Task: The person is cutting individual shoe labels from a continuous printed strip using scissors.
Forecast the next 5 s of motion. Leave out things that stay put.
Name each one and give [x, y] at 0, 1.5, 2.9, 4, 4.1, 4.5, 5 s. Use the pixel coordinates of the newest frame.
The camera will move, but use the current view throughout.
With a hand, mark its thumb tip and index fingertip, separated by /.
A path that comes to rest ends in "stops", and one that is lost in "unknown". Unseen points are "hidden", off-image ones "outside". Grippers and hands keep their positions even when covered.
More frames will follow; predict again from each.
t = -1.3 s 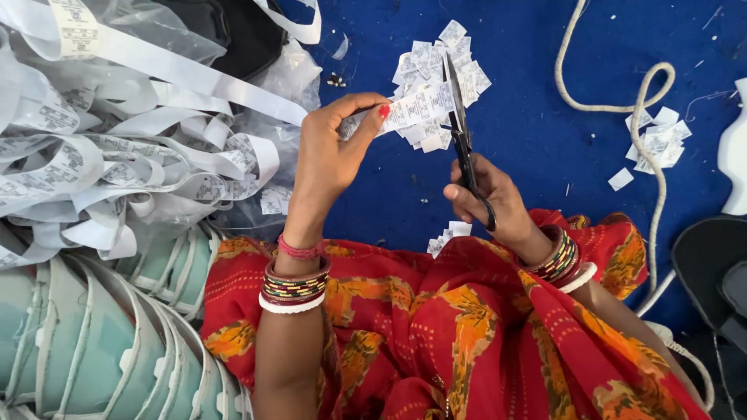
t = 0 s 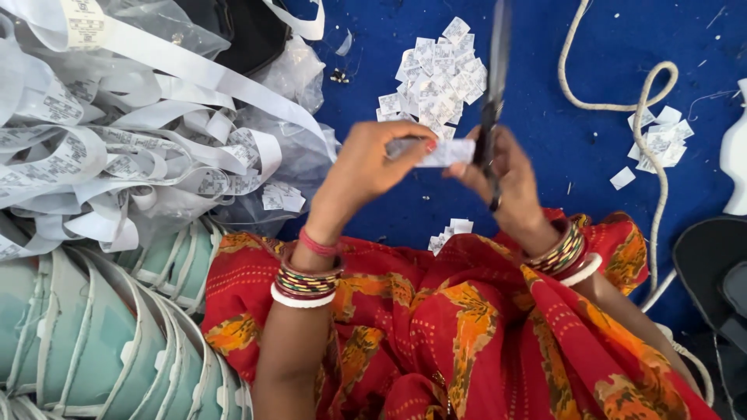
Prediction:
black-handled scissors: [490, 114] [468, 132] [462, 150] [518, 104] [558, 80] [459, 177] [464, 135]
white printed label strip: [434, 152] [400, 109] [391, 113] [438, 153] [433, 136] [386, 95] [398, 105]
left hand: [426, 148]/[435, 137] [377, 111]/[380, 102] [386, 108]/[385, 101] [430, 154]/[432, 141] [407, 134]/[407, 124] [358, 100]/[360, 94] [370, 108]/[371, 100]
right hand: [452, 168]/[467, 143] [454, 183]/[461, 174] [448, 200]/[454, 191] [472, 155]/[491, 137] [498, 136]/[522, 122] [461, 221]/[456, 209] [457, 182]/[455, 174]

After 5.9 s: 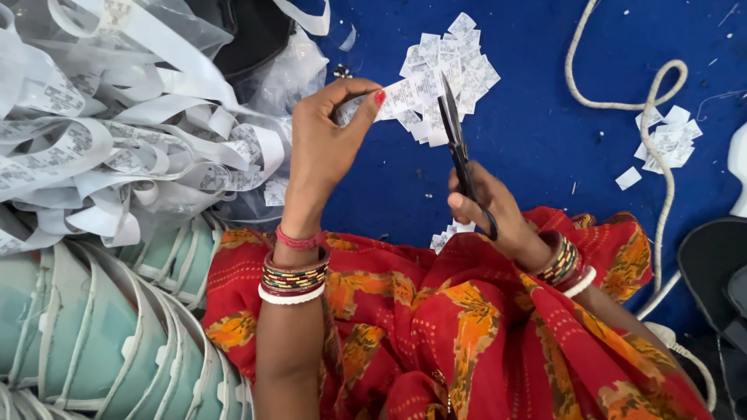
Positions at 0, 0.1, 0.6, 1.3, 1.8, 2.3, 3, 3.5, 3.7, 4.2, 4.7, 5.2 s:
black-handled scissors: [459, 152] [458, 138] [454, 133] [443, 137] [453, 111] [514, 99] [455, 149] [471, 130] [472, 127] [481, 144] [459, 139] [466, 149]
white printed label strip: [392, 98] [397, 100] [399, 102] [401, 106] [420, 153] [434, 112] [378, 82] [393, 99] [394, 99] [390, 85] [403, 103] [402, 107]
left hand: [376, 99]/[377, 90] [380, 98]/[379, 91] [383, 100]/[384, 92] [393, 104]/[392, 92] [414, 163]/[415, 155] [376, 140]/[371, 128] [343, 92]/[345, 82] [362, 103]/[363, 93] [364, 105]/[365, 95] [354, 97]/[355, 87] [376, 106]/[377, 102] [380, 107]/[383, 101]
right hand: [452, 197]/[451, 187] [448, 189]/[450, 178] [442, 185]/[449, 176] [434, 191]/[441, 181] [434, 167]/[438, 148] [491, 91]/[498, 78] [455, 189]/[442, 182] [466, 171]/[457, 165] [465, 172]/[457, 165] [467, 187]/[466, 179] [452, 181]/[449, 174] [452, 193]/[456, 185]

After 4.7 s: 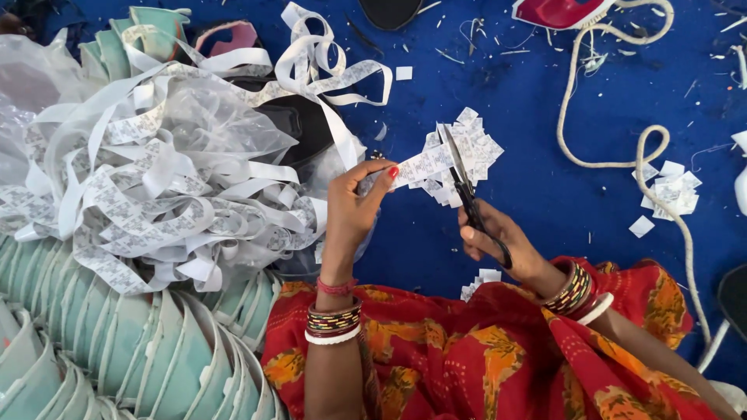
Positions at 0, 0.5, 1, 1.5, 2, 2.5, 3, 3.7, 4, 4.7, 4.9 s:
black-handled scissors: [466, 195] [476, 203] [452, 198] [460, 208] [447, 207] [449, 207] [509, 160] [477, 216] [479, 197] [489, 226] [471, 225]
white printed label strip: [413, 169] [413, 172] [409, 176] [412, 175] [421, 176] [422, 178] [457, 205] [415, 174] [427, 178] [415, 174] [417, 176]
left hand: [391, 172]/[393, 170] [395, 173]/[399, 169] [398, 174]/[400, 171] [400, 174]/[402, 169] [415, 174]/[414, 170] [417, 175]/[416, 170] [448, 210]/[452, 203] [398, 174]/[397, 169] [408, 180]/[407, 176] [403, 177]/[402, 173] [404, 174]/[402, 171]
right hand: [463, 230]/[461, 225] [466, 242]/[471, 235] [449, 237]/[448, 231] [455, 247]/[460, 240] [444, 248]/[446, 240] [444, 249]/[449, 241] [482, 208]/[493, 189] [469, 256]/[474, 245] [472, 237]/[475, 228] [480, 264]/[486, 255] [466, 262]/[471, 254]

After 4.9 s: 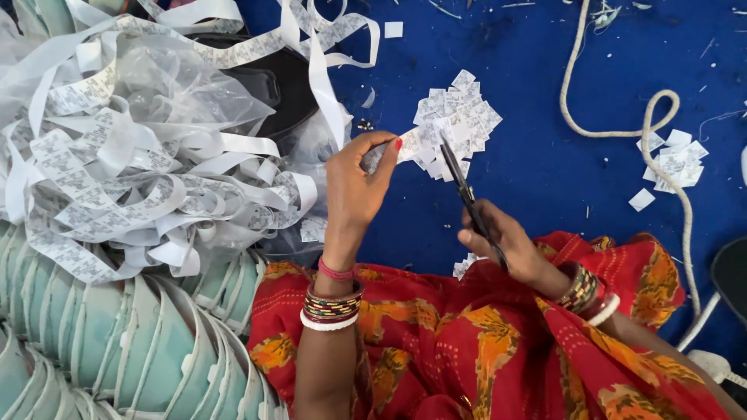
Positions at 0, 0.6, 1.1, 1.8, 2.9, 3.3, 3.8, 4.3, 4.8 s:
black-handled scissors: [466, 196] [459, 172] [449, 177] [479, 160] [466, 170] [468, 168] [465, 166] [471, 169] [476, 209]
white printed label strip: [409, 144] [411, 145] [413, 146] [441, 175] [397, 142] [403, 145] [401, 147] [401, 148] [392, 141]
left hand: [394, 142]/[392, 139] [403, 146]/[400, 142] [407, 145]/[403, 139] [430, 166]/[431, 158] [379, 145]/[382, 137] [382, 148]/[386, 142] [383, 150]/[387, 145] [383, 151]/[386, 146] [373, 144]/[377, 139]
right hand: [460, 235]/[465, 226] [451, 215]/[460, 208] [446, 224]/[451, 214] [459, 203]/[467, 187] [460, 215]/[463, 206] [465, 215]/[467, 205] [462, 215]/[464, 203] [464, 217]/[471, 207] [470, 247]/[479, 235]

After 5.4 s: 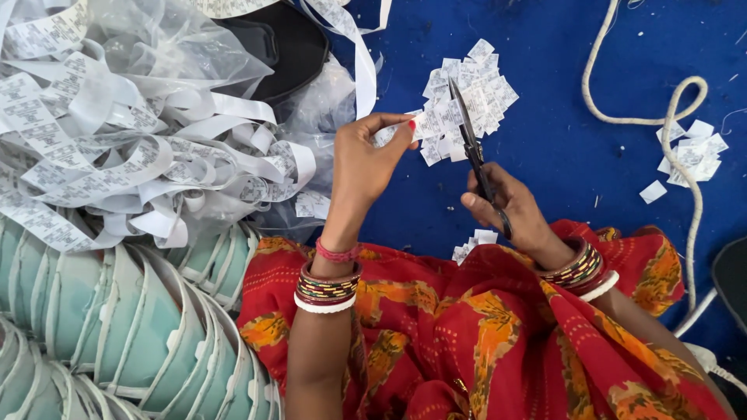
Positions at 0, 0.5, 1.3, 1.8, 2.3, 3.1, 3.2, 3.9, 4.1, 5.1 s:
black-handled scissors: [474, 152] [484, 164] [466, 156] [472, 156] [459, 167] [516, 120] [549, 102] [486, 166] [490, 148] [492, 150]
white printed label strip: [418, 125] [416, 124] [428, 125] [424, 125] [423, 135] [465, 172] [461, 155] [418, 113] [424, 112] [428, 116]
left hand: [410, 124]/[411, 121] [406, 125]/[407, 121] [422, 125]/[423, 120] [417, 124]/[416, 115] [429, 133]/[428, 126] [468, 172]/[471, 166] [448, 162]/[448, 150] [396, 118]/[397, 115] [396, 118]/[401, 112] [399, 121]/[405, 115]
right hand: [465, 198]/[471, 188] [470, 209]/[479, 200] [457, 200]/[464, 191] [462, 204]/[471, 195] [453, 215]/[458, 204] [479, 174]/[493, 154] [502, 158]/[522, 136] [481, 210]/[473, 200] [485, 194]/[480, 185] [484, 198]/[479, 188]

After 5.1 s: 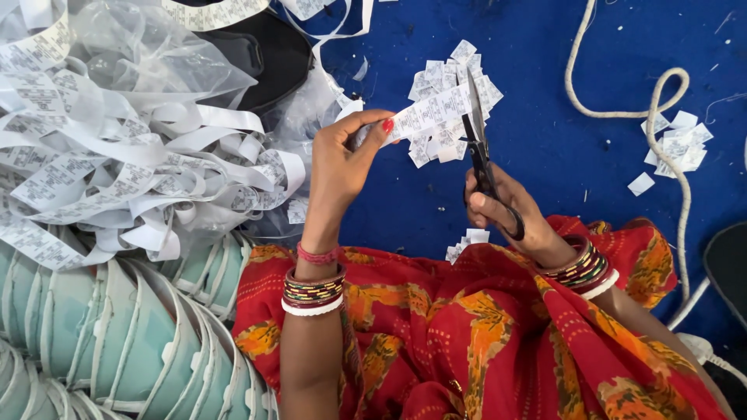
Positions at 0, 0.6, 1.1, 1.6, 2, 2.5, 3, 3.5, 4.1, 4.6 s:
black-handled scissors: [480, 149] [474, 144] [465, 175] [459, 145] [460, 144] [468, 170] [446, 152] [545, 91] [470, 155] [471, 138]
white printed label strip: [414, 118] [415, 119] [410, 113] [410, 118] [411, 121] [408, 116] [408, 122] [444, 148] [400, 113] [408, 116]
left hand: [385, 124]/[392, 118] [386, 126]/[393, 119] [383, 120]/[387, 115] [388, 124]/[393, 118] [392, 124]/[396, 116] [390, 122]/[393, 115] [399, 125]/[400, 116] [418, 152]/[421, 146] [372, 119]/[375, 117] [380, 123]/[380, 118]
right hand: [473, 197]/[468, 187] [466, 198]/[472, 189] [463, 217]/[462, 209] [456, 191]/[457, 183] [454, 192]/[456, 184] [459, 208]/[463, 200] [441, 201]/[447, 193] [489, 152]/[509, 131] [462, 200]/[462, 188] [458, 189]/[467, 179]

